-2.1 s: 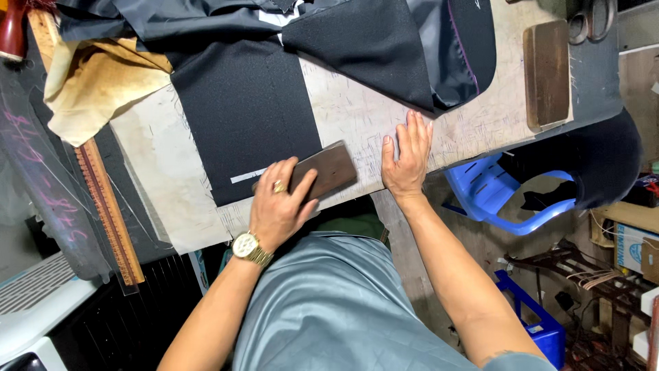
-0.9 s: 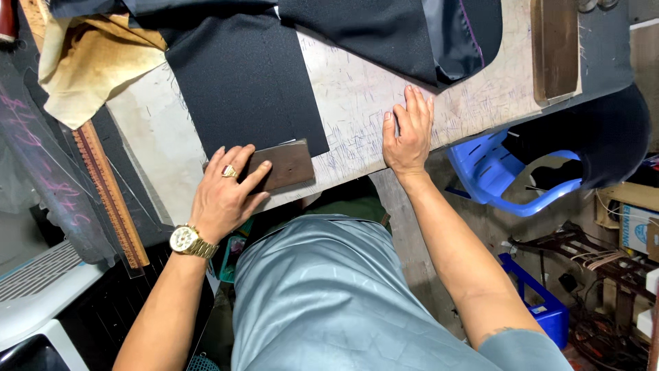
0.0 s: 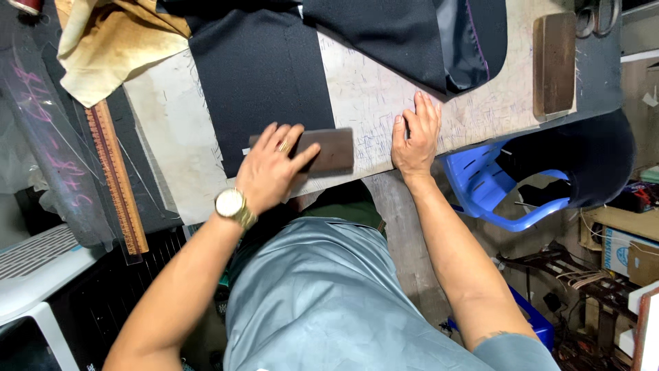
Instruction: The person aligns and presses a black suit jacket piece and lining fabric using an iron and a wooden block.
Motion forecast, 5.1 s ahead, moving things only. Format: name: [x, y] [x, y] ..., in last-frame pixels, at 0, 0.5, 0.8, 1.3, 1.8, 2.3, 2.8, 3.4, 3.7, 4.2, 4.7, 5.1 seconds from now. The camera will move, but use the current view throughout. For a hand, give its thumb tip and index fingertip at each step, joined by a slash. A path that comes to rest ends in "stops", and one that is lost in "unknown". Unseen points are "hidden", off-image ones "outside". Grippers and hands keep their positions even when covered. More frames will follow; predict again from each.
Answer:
dark brown wooden pressing block: [303, 153] [297, 116] [168, 127] [163, 139] stops
black suit jacket piece with satin lining: [314, 29] [314, 29] [314, 29] [314, 29] [309, 13] [312, 8] [311, 4] outside outside [312, 1] [317, 14] [318, 10]
left hand: [302, 177]/[317, 148] [314, 139]/[301, 109] [203, 135]/[164, 116] [266, 166]/[267, 154] [317, 157]/[306, 134] [239, 118]/[236, 94] [214, 108]/[212, 90] [243, 76]/[243, 64] [237, 73]/[240, 56] [255, 130]/[259, 120] [306, 144]/[295, 119] [319, 99]/[322, 88]
right hand: [398, 115]/[402, 113] [399, 119]/[403, 115] [391, 117]/[396, 110] [345, 104]/[353, 88] [326, 129]/[328, 104] [297, 67]/[289, 55] [291, 41]/[281, 29] [271, 18]/[263, 10] [279, 11]/[269, 7] [315, 92]/[294, 70] outside [418, 46]/[425, 31]

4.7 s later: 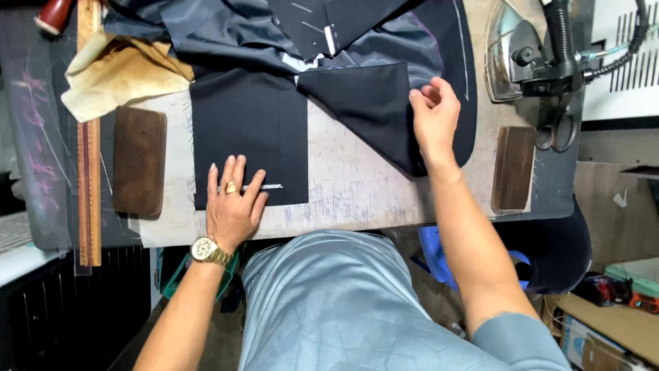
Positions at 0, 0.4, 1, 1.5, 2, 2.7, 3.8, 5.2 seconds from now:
left hand: [273, 192]/[267, 168] [293, 155]/[299, 144] [302, 152]/[306, 160] [288, 149]/[290, 156] [284, 101]/[283, 111] [257, 85]/[254, 85] [266, 78]/[271, 76] [269, 57]/[268, 38]
right hand: [414, 89]/[431, 78] [386, 130]/[393, 120] [475, 133]/[500, 131] [457, 159]/[477, 148] [463, 139]/[488, 129] [302, 151]/[303, 135] unknown

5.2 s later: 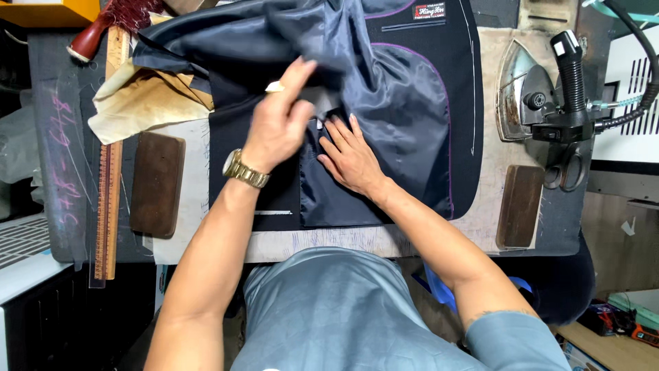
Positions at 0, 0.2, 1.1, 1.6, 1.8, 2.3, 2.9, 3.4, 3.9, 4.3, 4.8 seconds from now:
left hand: [291, 98]/[291, 81] [298, 111]/[314, 84] [310, 148]/[309, 129] [311, 148]/[310, 128] [313, 150]/[313, 132] [357, 213]/[357, 193] [358, 213]/[359, 198] [367, 167]/[376, 155] [366, 169]/[378, 156] [359, 176]/[369, 164] [356, 187]/[365, 177]
right hand: [318, 154]/[321, 139] [329, 147]/[330, 136] [364, 107]/[372, 89] [357, 168]/[357, 159] [357, 188]/[359, 180] [366, 180]/[369, 169] [374, 203]/[376, 194] [372, 191]/[374, 192] [360, 189]/[365, 188] [382, 200]/[386, 197] [408, 210]/[408, 214]

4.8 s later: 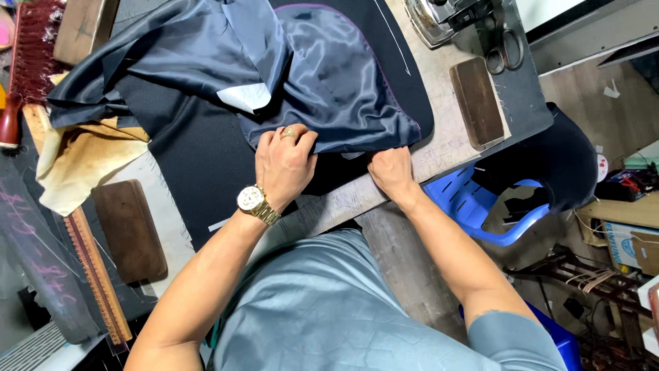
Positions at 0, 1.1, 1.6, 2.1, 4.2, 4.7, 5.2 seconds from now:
left hand: [311, 151]/[314, 137] [281, 176]/[279, 166] [253, 145]/[244, 124] [256, 158]/[247, 137] unknown
right hand: [379, 158]/[382, 161] [322, 201]/[319, 192] [287, 173]/[288, 164] [302, 162]/[303, 151] [274, 146]/[280, 133] [273, 144]/[278, 130] [276, 135]/[279, 120]

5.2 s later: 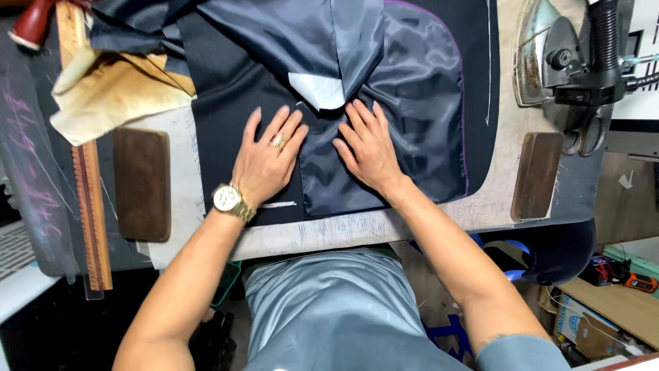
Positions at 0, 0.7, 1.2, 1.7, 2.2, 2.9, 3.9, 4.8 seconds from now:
left hand: [294, 142]/[303, 123] [296, 140]/[303, 116] [303, 154]/[300, 115] [292, 140]/[297, 112] [284, 135]/[293, 121] [305, 203]/[293, 185] [309, 148]/[309, 126] [310, 209]/[302, 170]
right hand: [330, 140]/[338, 126] [305, 167]/[308, 155] [312, 148]/[313, 133] [324, 157]/[330, 139] [322, 234]/[320, 227] [479, 162]/[500, 155] [480, 165]/[495, 161] [480, 172]/[496, 169]

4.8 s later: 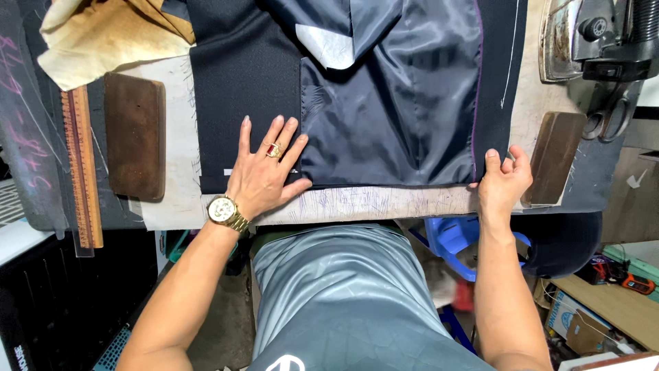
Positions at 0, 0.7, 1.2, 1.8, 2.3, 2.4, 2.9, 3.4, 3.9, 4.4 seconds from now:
black suit jacket piece with satin lining: [340, 62] [339, 63] [339, 63] [338, 69] [336, 63] [336, 63] [336, 63] [338, 46] [346, 30] [345, 19]
left hand: [312, 177]/[306, 134] [303, 174]/[303, 146] [240, 164]/[235, 147] [146, 75]/[124, 39] [300, 98]/[311, 69] [300, 99]/[310, 71] [255, 129]/[247, 103] [316, 170]/[276, 146] [320, 138]/[326, 126] [316, 48]/[316, 31]
right hand: [493, 152]/[510, 150] [442, 161]/[457, 147] [369, 213]/[370, 207] [332, 214]/[332, 208] [306, 213]/[305, 206] [308, 218]/[307, 212] [422, 177]/[425, 172] [386, 168]/[387, 161] [432, 85]/[428, 90] [456, 48]/[451, 41]

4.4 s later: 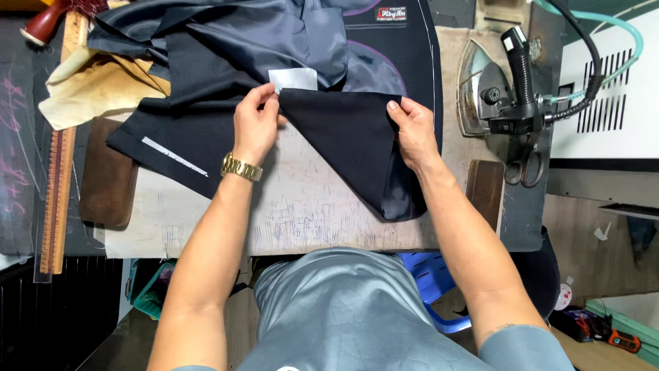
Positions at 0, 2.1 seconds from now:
black suit jacket piece with satin lining: [304, 82] outside
right hand: [393, 106]/[390, 101] outside

